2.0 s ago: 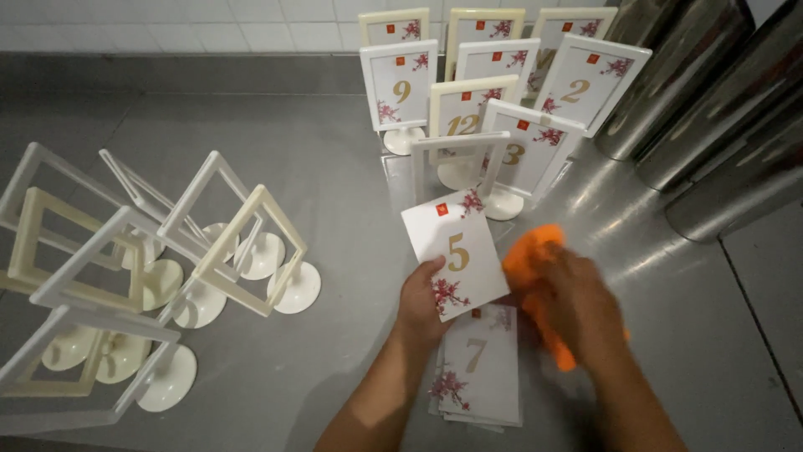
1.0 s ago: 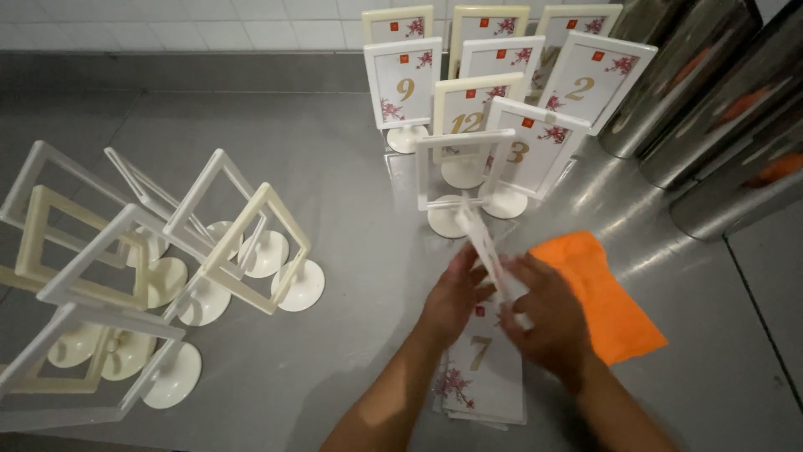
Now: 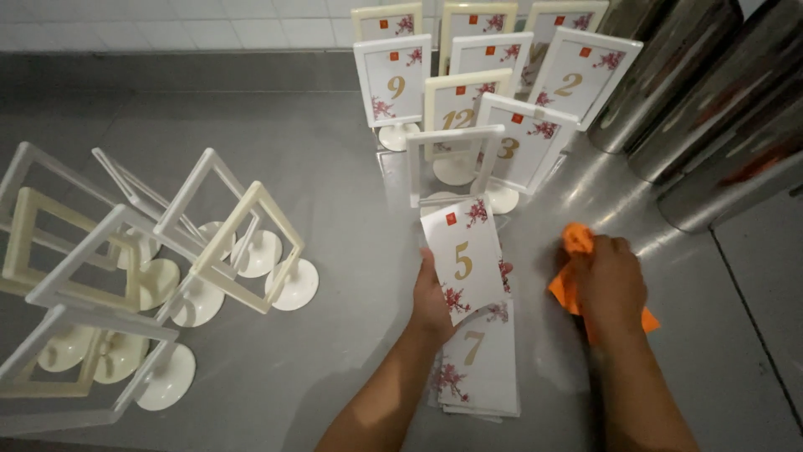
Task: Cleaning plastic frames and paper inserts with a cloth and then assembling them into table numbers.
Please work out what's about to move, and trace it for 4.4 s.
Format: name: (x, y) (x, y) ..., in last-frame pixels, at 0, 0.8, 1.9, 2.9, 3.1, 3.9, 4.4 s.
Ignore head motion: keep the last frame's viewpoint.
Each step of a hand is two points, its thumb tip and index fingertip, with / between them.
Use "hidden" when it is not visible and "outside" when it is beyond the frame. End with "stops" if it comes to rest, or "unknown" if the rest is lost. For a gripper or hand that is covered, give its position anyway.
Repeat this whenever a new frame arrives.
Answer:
orange cloth: (577, 274) (515, 240) (486, 279) (451, 303) (501, 264) (461, 309) (478, 283)
number 5 paper card: (463, 260) (483, 278) (495, 257) (463, 250) (459, 257) (451, 250) (477, 248)
left hand: (423, 247)/(483, 241) (443, 262)/(491, 274) (457, 263)/(502, 263) (423, 250)/(482, 243) (420, 245)/(476, 233) (409, 244)/(467, 231) (431, 253)/(494, 253)
right hand: (573, 257)/(590, 236) (511, 283)/(511, 246) (508, 298)/(492, 262) (478, 333)/(457, 297) (508, 300)/(490, 260) (492, 330)/(465, 302) (497, 315)/(483, 278)

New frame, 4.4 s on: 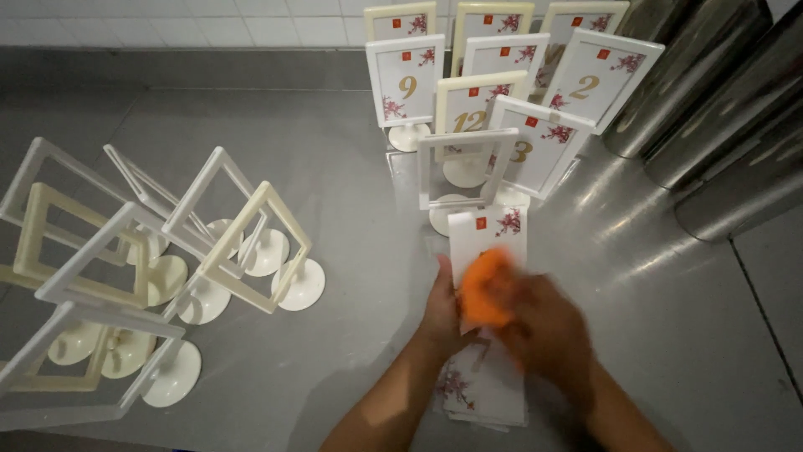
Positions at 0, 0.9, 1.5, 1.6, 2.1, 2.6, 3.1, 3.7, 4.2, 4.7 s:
orange cloth: (487, 286) (517, 276) (519, 272) (506, 279) (487, 293) (560, 262) (553, 285) (611, 324) stops
number 5 paper card: (487, 251) (524, 269) (485, 271) (481, 265) (470, 251) (482, 266) (465, 251) (548, 294) (557, 295) (557, 295)
white plastic frame stand: (464, 169) (464, 169) (464, 169) (464, 169) (464, 169) (464, 169) (464, 169) (464, 169) (462, 168) (469, 188)
left hand: (440, 254)/(503, 256) (478, 269)/(514, 264) (445, 264)/(492, 275) (442, 263)/(494, 261) (425, 251)/(484, 244) (468, 267)/(481, 264) (454, 255)/(459, 239) (488, 282)/(486, 271) (428, 199)/(407, 178) (416, 209)/(414, 201)
right hand: (505, 320)/(493, 282) (533, 299)/(519, 261) (528, 307)/(511, 261) (512, 313)/(499, 271) (502, 329)/(478, 290) (559, 288)/(552, 247) (549, 266)/(549, 238) (560, 279)/(600, 223) (497, 205)/(511, 168) (487, 229)/(496, 209)

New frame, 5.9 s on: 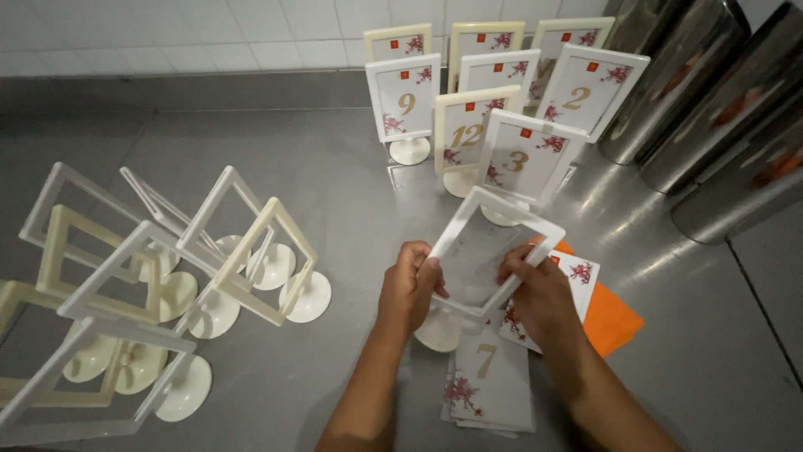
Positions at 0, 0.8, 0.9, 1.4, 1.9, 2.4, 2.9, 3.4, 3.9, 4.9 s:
number 5 paper card: (562, 291) (549, 294) (555, 273) (623, 211) (573, 227) (528, 247) (517, 253) (508, 224) (461, 187) (453, 199)
white plastic frame stand: (492, 255) (462, 247) (460, 247) (460, 271) (470, 283) (473, 286) (479, 286) (485, 261) (460, 212) (455, 200)
left hand: (434, 257)/(434, 257) (423, 253)/(413, 249) (421, 253)/(416, 252) (429, 268)/(421, 273) (437, 277)/(429, 282) (441, 280)/(433, 283) (445, 280)/(437, 283) (442, 264)/(438, 268) (432, 207)/(432, 199) (431, 223)/(424, 218)
right hand: (516, 264)/(515, 257) (578, 275)/(585, 255) (590, 258)/(599, 241) (649, 228)/(670, 219) (611, 235)/(628, 226) (568, 249)/(578, 231) (563, 249)/(581, 227) (533, 254)/(522, 235) (482, 211)/(481, 197) (474, 224)/(484, 214)

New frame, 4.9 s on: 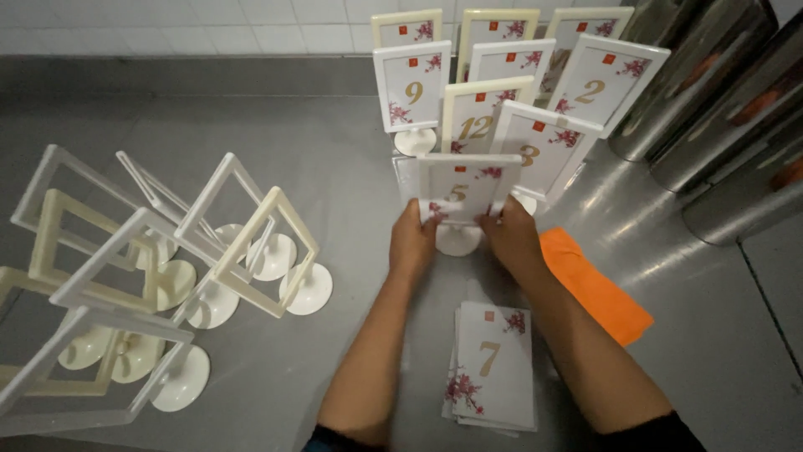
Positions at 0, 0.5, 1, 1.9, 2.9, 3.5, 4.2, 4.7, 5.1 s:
orange cloth: (592, 284) (592, 284) (592, 284) (558, 263) (525, 253) (504, 273) (535, 255) (531, 255) (512, 262)
clear plastic sheet: hidden (496, 263) (493, 269) (484, 267) (493, 281) (493, 290) (498, 285) (492, 280) (468, 276)
left hand: (437, 215)/(430, 209) (449, 242)/(419, 210) (473, 288)/(469, 266) (472, 271)/(479, 232) (456, 263)/(501, 249) (453, 271)/(516, 265) (451, 264)/(507, 247) (451, 259)/(490, 240) (439, 253)/(480, 231)
right hand: (481, 217)/(492, 207) (501, 332)/(505, 271) (514, 304)/(507, 265) (543, 297)/(552, 261) (514, 299)/(506, 258) (520, 304)/(503, 271) (529, 294)/(524, 256) (524, 299)/(519, 256) (512, 310)/(503, 269)

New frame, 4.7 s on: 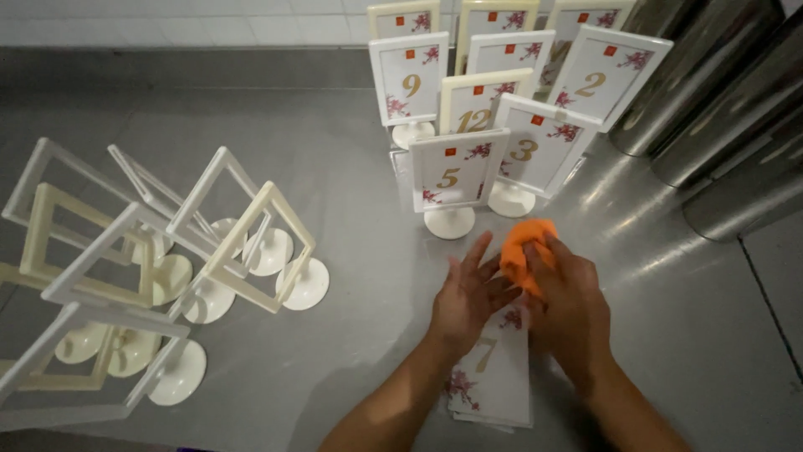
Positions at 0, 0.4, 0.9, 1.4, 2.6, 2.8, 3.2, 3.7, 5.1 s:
orange cloth: (526, 251) (508, 258) (505, 263) (499, 268) (486, 279) (541, 251) (538, 251) (524, 257) (496, 276)
clear plastic sheet: (489, 276) (465, 272) (456, 267) (454, 266) (478, 279) (490, 279) (495, 283) (482, 276) (456, 270)
left hand: (448, 255)/(488, 236) (436, 249)/(477, 227) (418, 245)/(462, 220) (414, 244)/(462, 220) (436, 256)/(505, 247) (440, 259)/(507, 247) (450, 262)/(512, 257) (443, 255)/(493, 238) (423, 247)/(469, 225)
right hand: (521, 296)/(517, 252) (509, 306)/(500, 265) (506, 308)/(496, 273) (503, 310)/(493, 272) (506, 313)/(492, 276) (539, 287)/(539, 249) (529, 295)/(531, 253) (519, 302)/(516, 260) (511, 310)/(495, 277)

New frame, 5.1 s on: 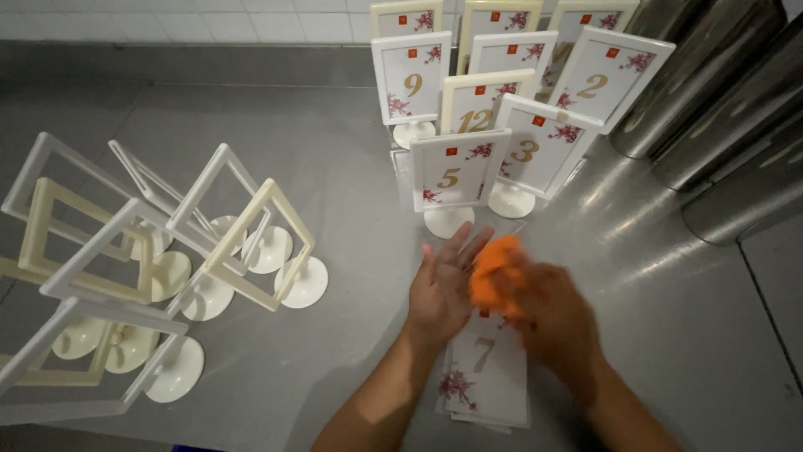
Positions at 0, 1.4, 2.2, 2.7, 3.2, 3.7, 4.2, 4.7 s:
orange cloth: (497, 276) (582, 291) (508, 264) (532, 258) (532, 261) (507, 276) (498, 280) (474, 302)
clear plastic sheet: (457, 270) (463, 269) (485, 279) (499, 289) (504, 294) (493, 293) (485, 288) (474, 274)
left hand: (424, 246)/(470, 225) (411, 252)/(484, 235) (445, 257)/(486, 236) (451, 270)/(516, 266) (463, 272)/(523, 272) (452, 267)/(518, 264) (444, 261)/(508, 249) (431, 254)/(485, 233)
right hand: (511, 310)/(496, 277) (479, 335)/(473, 291) (516, 301)/(517, 258) (529, 302)/(528, 260) (534, 300)/(529, 258) (523, 312)/(509, 272) (508, 319)/(497, 281) (497, 334)/(480, 293)

